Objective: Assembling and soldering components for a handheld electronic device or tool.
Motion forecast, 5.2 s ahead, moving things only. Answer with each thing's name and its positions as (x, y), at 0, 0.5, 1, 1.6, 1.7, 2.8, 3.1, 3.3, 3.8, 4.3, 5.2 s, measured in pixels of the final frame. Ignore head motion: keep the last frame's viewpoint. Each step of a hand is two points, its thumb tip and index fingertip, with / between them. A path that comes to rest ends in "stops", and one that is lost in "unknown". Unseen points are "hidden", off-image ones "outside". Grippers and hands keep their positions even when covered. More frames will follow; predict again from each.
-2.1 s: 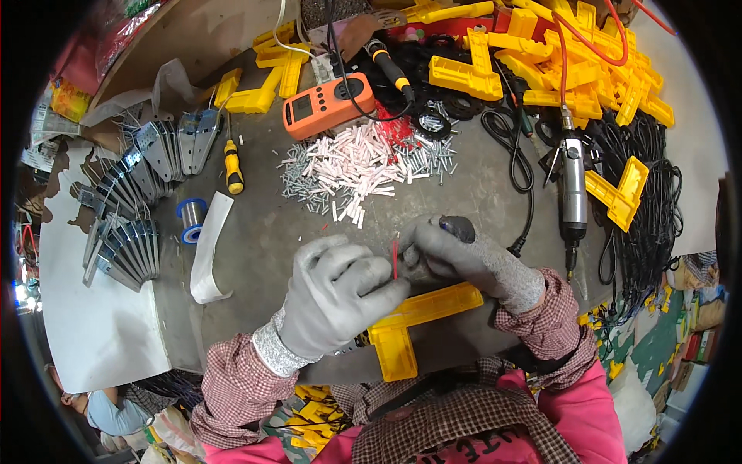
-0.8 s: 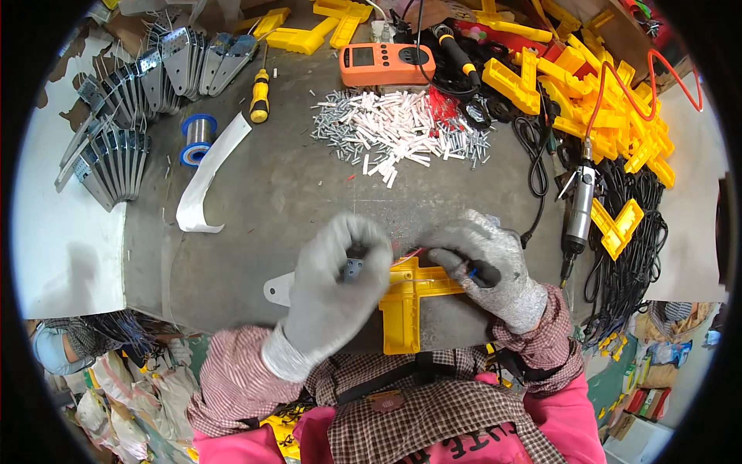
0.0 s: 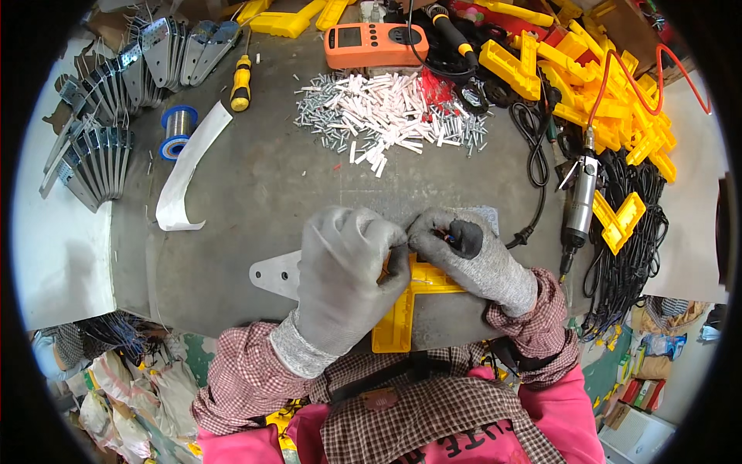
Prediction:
yellow housing half with metal heating plate: (406, 290) (393, 286) (392, 290) (394, 316) (393, 307) (405, 285) (405, 307) (394, 291) (415, 284) (417, 281) (394, 291)
left hand: (391, 255)/(391, 234) (385, 247)/(379, 215) (390, 250)/(389, 229) (376, 255)/(393, 244) (388, 264)/(392, 232) (387, 253)/(422, 197) (385, 250)/(429, 211) (382, 247)/(400, 191) (373, 279)/(385, 264) (383, 301)/(399, 290) (386, 266)/(382, 241)
right hand: (415, 239)/(414, 241) (419, 227)/(407, 226) (410, 248)/(406, 237) (410, 261)/(408, 242) (416, 257)/(410, 244) (408, 257)/(411, 248) (411, 254)/(410, 245) (427, 263)/(415, 238) (411, 246)/(412, 243) (411, 245)/(405, 241) (413, 255)/(407, 247)

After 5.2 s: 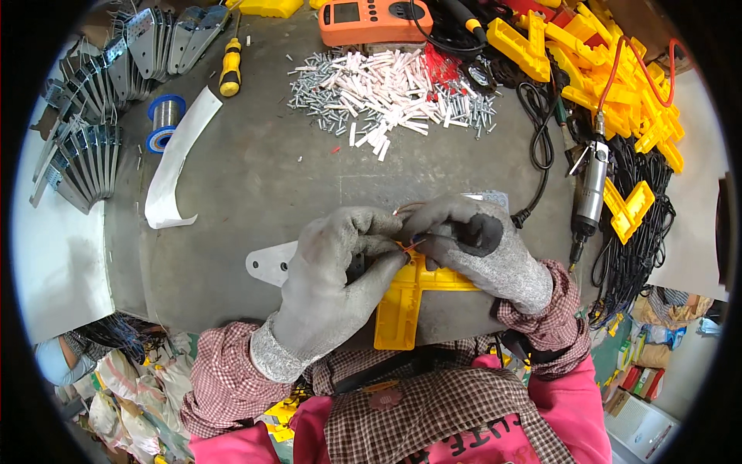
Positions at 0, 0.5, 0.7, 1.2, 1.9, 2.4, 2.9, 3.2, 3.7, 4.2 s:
yellow housing half with metal heating plate: (402, 284) (403, 283) (410, 305) (404, 296) (401, 305) (403, 334) (407, 286) (410, 267) (401, 273) (401, 273)
black power cord with label: (541, 145) (544, 144) (544, 145) (540, 149) (533, 154) (550, 155) (549, 145) (538, 150) (565, 157) (565, 157)
black and yellow soldering iron: (463, 16) (463, 16) (463, 16) (463, 16) (463, 16) (463, 16) (463, 16) (463, 16) (444, 11) (528, 68)
strand of silver solder wire: hidden hidden hidden hidden hidden hidden hidden (138, 278) (184, 242) (259, 195)
left hand: (392, 257)/(389, 230) (381, 255)/(388, 237) (368, 264)/(380, 255) (399, 265)/(401, 228) (397, 268)/(399, 171) (405, 243)/(453, 195) (379, 245)/(405, 180) (212, 276)/(226, 254) (177, 345)/(168, 343) (355, 201)/(367, 191)
right hand: (422, 245)/(415, 236) (426, 246)/(419, 236) (423, 251)/(401, 226) (420, 251)/(408, 231) (429, 272)/(415, 257) (427, 263)/(417, 229) (427, 258)/(421, 234) (436, 245)/(436, 232) (465, 46)/(462, 3) (542, 39)/(513, 54)

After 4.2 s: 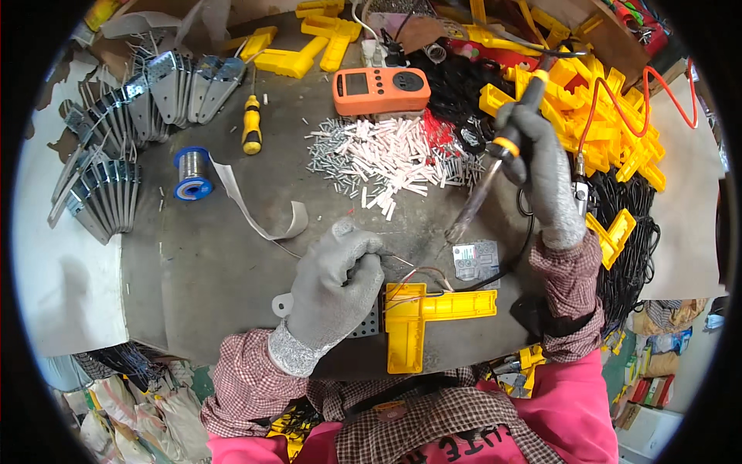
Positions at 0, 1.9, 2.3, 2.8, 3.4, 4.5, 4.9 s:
black power cord with label: (529, 226) (529, 226) (529, 226) (529, 226) (529, 226) (535, 197) (532, 200)
black and yellow soldering iron: (508, 139) (460, 167) (461, 169) (469, 153) (471, 76) (452, 78) (452, 78)
strand of silver solder wire: (290, 252) (300, 261) (299, 261) (259, 274) (211, 288) stops
left hand: (368, 256)/(378, 248) (392, 286)/(408, 280) (395, 288)/(408, 280) (363, 297)/(379, 293) (457, 290)/(455, 259) (400, 306)/(404, 289) (396, 305)/(408, 291)
right hand: (521, 106)/(497, 122) (461, 138)/(444, 147) (461, 136)/(445, 145) (482, 124)/(466, 133) (455, 77)/(459, 57) (454, 290)/(448, 288) (448, 291)/(439, 289)

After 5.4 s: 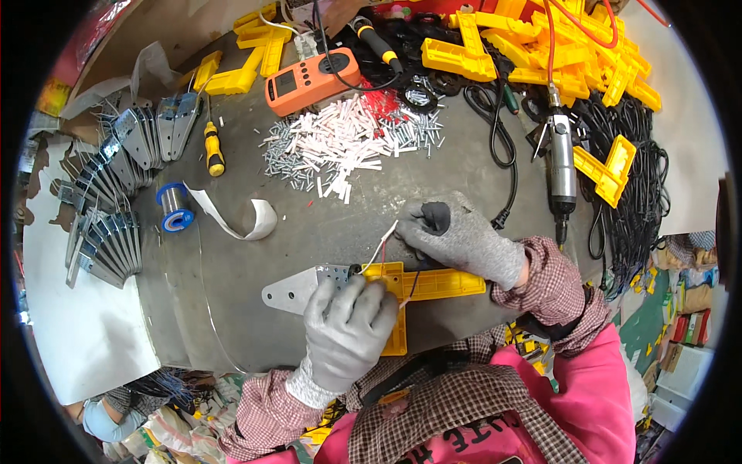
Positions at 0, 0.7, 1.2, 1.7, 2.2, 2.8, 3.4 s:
yellow housing half with metal heating plate: (392, 285) (389, 286) (370, 261) (375, 258) (373, 258) (350, 258) (360, 264)
green screwdriver with orange cap: (510, 100) (510, 100) (528, 106) (551, 116) (412, 264) (434, 178) (447, 116)
left hand: (378, 310)/(388, 294) (376, 313)/(392, 297) (374, 298)/(368, 282) (382, 298)/(378, 277) (393, 300)/(382, 278) (384, 246)/(365, 196) (373, 324)/(370, 298)
right hand: (404, 233)/(412, 233) (411, 236)/(402, 220) (504, 99)/(510, 77) (532, 126)/(526, 93) (393, 283)/(391, 248) (378, 268)/(367, 247) (484, 219)/(474, 184)

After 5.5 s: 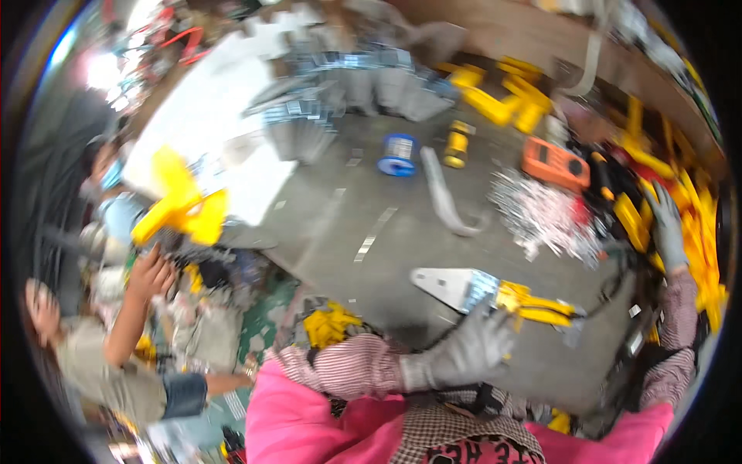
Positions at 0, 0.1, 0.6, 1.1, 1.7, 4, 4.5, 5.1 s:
yellow plastic housing cover: (633, 220) (633, 220) (647, 217) (690, 259) (659, 330) hidden hidden (571, 361)
assembled yellow pipe welding tool: (176, 197) (176, 197) (176, 197) (176, 197) (176, 197) (259, 222) (260, 220) (276, 212)
assembled yellow pipe welding tool: (209, 218) (209, 218) (209, 218) (209, 218) (209, 218) (209, 218) (281, 272) (307, 231)
left hand: (501, 370)/(504, 331) (503, 367)/(504, 329) (505, 353)/(507, 323) (495, 352)/(501, 325) (496, 357)/(510, 320) (244, 255)/(225, 232) (283, 288)/(247, 265) (263, 259)/(276, 260)
right hand: (659, 215)/(649, 189) (655, 212)/(644, 190) (660, 206)/(658, 187) (661, 258)/(660, 235) (631, 287)/(634, 272) unknown

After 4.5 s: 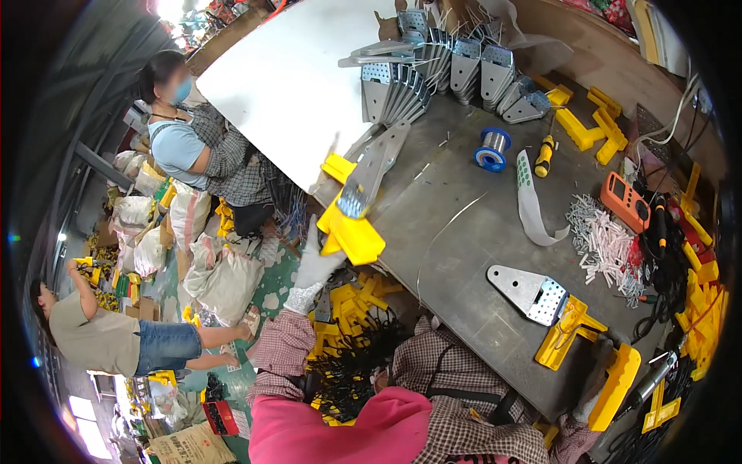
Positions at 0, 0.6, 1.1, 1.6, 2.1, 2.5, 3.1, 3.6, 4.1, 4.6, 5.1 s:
yellow housing half with metal heating plate: (569, 317) (569, 317) (569, 317) (569, 317) (560, 314) (553, 311) (533, 294) (556, 314) (556, 314) (541, 309) (553, 320)
yellow plastic housing cover: hidden (609, 391) (610, 395) (660, 386) (654, 364) (571, 329) (562, 351) (568, 334) (568, 334) (555, 327) (560, 340)
assembled yellow pipe welding tool: (341, 171) (372, 165) (350, 162) (368, 162) stops
assembled yellow pipe welding tool: (351, 230) (408, 193) (370, 206) (388, 215) stops
left hand: (344, 247)/(310, 212) (349, 209)/(356, 215) (326, 217)/(294, 178) (375, 231)/(378, 193) (521, 374)/(552, 334) (502, 383)/(531, 364) (601, 337)/(610, 310) (563, 218)/(560, 210) (553, 290)/(560, 282) (508, 359)/(530, 363) (580, 221)/(579, 220)

